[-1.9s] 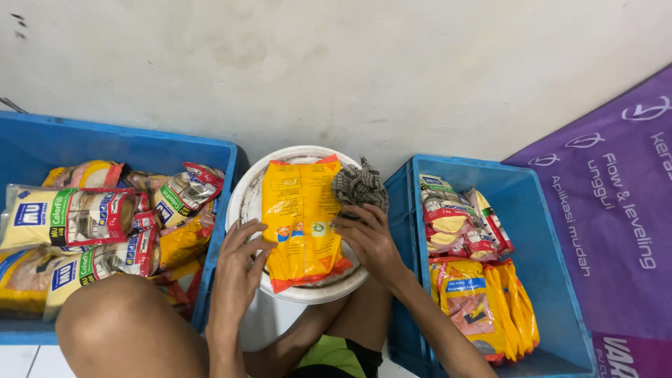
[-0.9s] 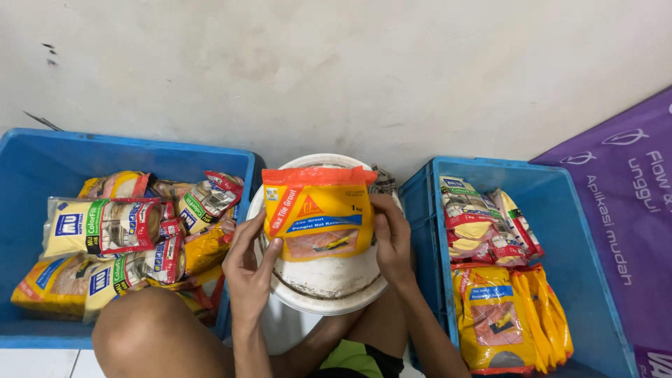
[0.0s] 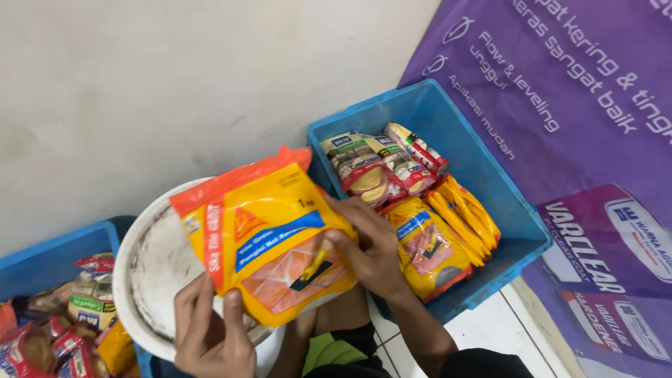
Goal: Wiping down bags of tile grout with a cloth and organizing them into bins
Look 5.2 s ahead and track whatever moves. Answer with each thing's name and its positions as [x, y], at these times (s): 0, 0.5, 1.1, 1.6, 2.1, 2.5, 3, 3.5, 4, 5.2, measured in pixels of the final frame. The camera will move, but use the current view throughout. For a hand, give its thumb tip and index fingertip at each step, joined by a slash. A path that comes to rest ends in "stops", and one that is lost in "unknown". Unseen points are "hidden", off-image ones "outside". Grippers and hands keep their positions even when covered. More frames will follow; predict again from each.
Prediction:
yellow Sika tile grout bag: [271, 242] [423, 162] [402, 149] [401, 149] [398, 146] [398, 145] [399, 145] [401, 145] [391, 196] hidden
left hand: [234, 292]/[208, 273] [382, 180]/[373, 152] [419, 172]/[406, 151] [409, 164]/[395, 150] [401, 158]/[388, 146] [399, 157]/[384, 145] [402, 163]/[382, 146] [439, 159]/[422, 136] [333, 147]/[293, 98] outside
right hand: [330, 231]/[329, 198] [449, 158]/[455, 135] [411, 145]/[405, 136] [408, 141]/[401, 134] [410, 136]/[400, 131] [413, 138]/[402, 130] [415, 136]/[411, 133] [433, 129]/[427, 123] [382, 112]/[391, 94] outside

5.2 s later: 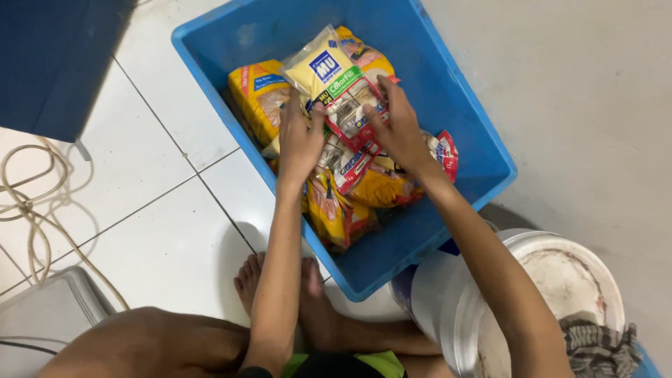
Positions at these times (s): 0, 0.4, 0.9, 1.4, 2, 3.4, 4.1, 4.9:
yellow Sika tile grout bag: [365, 59] [365, 59] [357, 58] [362, 58] [361, 53] [355, 51] [376, 23] [379, 55]
left hand: [323, 101]/[296, 85] [358, 61]/[347, 54] [361, 24]/[370, 33] [355, 21]/[362, 28] [357, 22]/[364, 23] [350, 20]/[356, 22] [347, 17]/[345, 17] [369, 33]/[363, 13]
right hand: [362, 108]/[376, 77] [381, 67]/[392, 69] [376, 59]/[395, 80] [375, 55]/[388, 67] [368, 53]/[379, 57] [351, 32]/[367, 50] [387, 20]/[401, 24] [399, 31]/[402, 40]

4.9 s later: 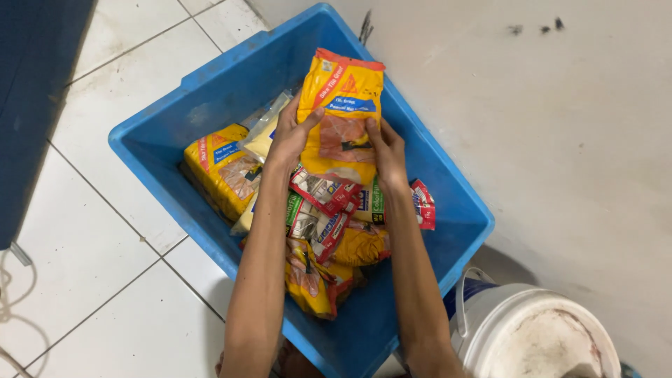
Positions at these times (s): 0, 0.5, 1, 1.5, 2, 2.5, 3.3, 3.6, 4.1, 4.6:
yellow Sika tile grout bag: [341, 118] [383, 151] [574, 293] outside outside outside outside outside outside outside
gray checked cloth: [581, 373] [581, 373] [581, 373] [581, 373] [581, 373] [581, 373] outside outside outside outside
left hand: [328, 105]/[319, 83] [361, 140]/[353, 114] [561, 279]/[550, 219] outside outside/[582, 343] outside/[607, 355] outside outside outside outside
right hand: [358, 111]/[363, 107] [418, 157]/[414, 141] [640, 329]/[628, 285] outside outside outside outside outside outside outside

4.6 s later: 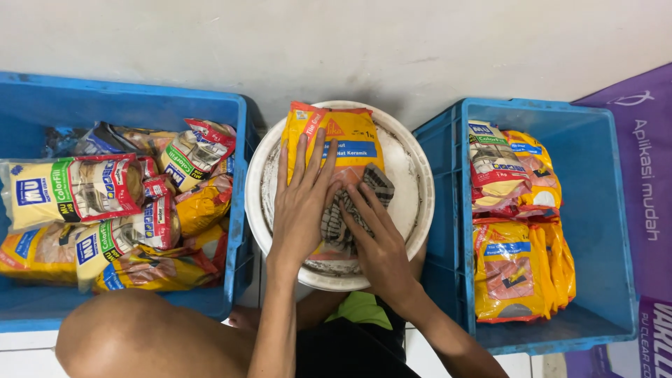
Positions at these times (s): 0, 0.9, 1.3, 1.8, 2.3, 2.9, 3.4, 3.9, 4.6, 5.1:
gray checked cloth: [355, 210] [350, 117] [348, 108] [362, 142] [366, 188] [362, 248] [357, 215] [354, 159] [335, 94] [334, 147]
right hand: [352, 223]/[335, 206] [367, 119]/[349, 98] [363, 115]/[343, 92] [376, 157]/[352, 140] [375, 201]/[355, 192] [372, 260]/[353, 249] [370, 220]/[352, 208] [371, 166]/[364, 149] [350, 100]/[346, 85] [347, 163]/[349, 146]

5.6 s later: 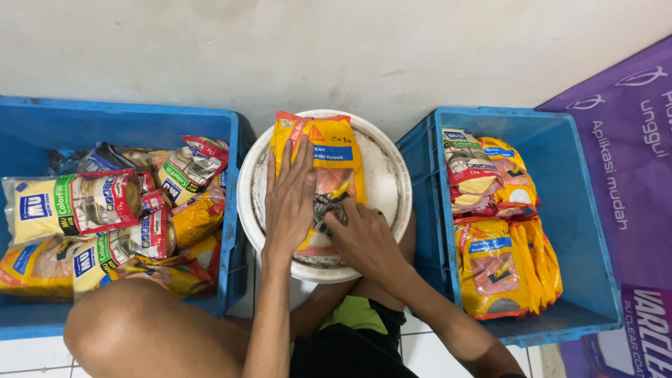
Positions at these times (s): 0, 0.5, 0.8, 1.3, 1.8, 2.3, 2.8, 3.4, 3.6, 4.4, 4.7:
gray checked cloth: [333, 213] [332, 232] [334, 215] [326, 150] [323, 112] [325, 145] [333, 168] [344, 201] [337, 210] [343, 192] [333, 127]
left hand: [313, 173]/[314, 141] [315, 175]/[315, 143] [318, 174]/[314, 144] [324, 176]/[317, 156] [324, 180]/[316, 151] [326, 178]/[321, 178] [320, 183]/[323, 152] [313, 193]/[323, 139] [330, 179]/[324, 139] [325, 179]/[324, 143] [331, 179]/[325, 143]
right hand: [338, 226]/[331, 219] [335, 237]/[324, 216] [336, 210]/[330, 200] [335, 148]/[330, 134] [343, 105]/[341, 90] [352, 159]/[307, 136] [346, 177]/[339, 160] [343, 225]/[335, 202] [370, 236]/[335, 208] [337, 202]/[337, 190] [341, 134]/[331, 123]

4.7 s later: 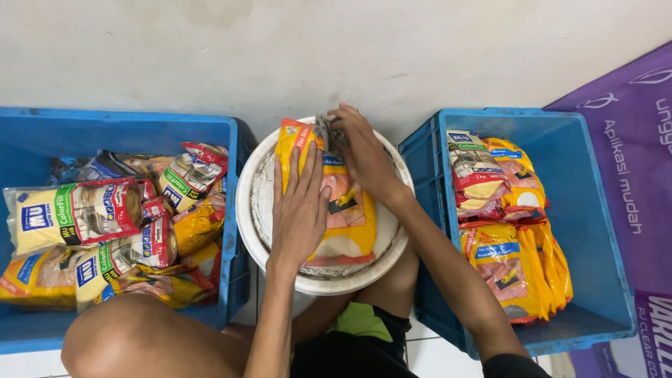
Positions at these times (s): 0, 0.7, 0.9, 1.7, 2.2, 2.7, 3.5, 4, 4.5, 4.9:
gray checked cloth: [332, 132] [329, 144] [336, 173] [348, 236] [340, 195] [332, 139] [343, 212] [337, 254] [343, 219] [339, 168]
left hand: [331, 187]/[324, 150] [329, 185]/[325, 155] [322, 185]/[324, 151] [322, 187]/[317, 152] [317, 193]/[322, 152] stops
right hand: [341, 139]/[330, 128] [336, 154]/[334, 142] [342, 184]/[334, 176] [345, 255]/[336, 245] [345, 204]/[335, 193] [339, 148]/[335, 137] [345, 226]/[345, 226] [345, 266]/[333, 260] [343, 220]/[334, 210] [338, 162]/[333, 160]

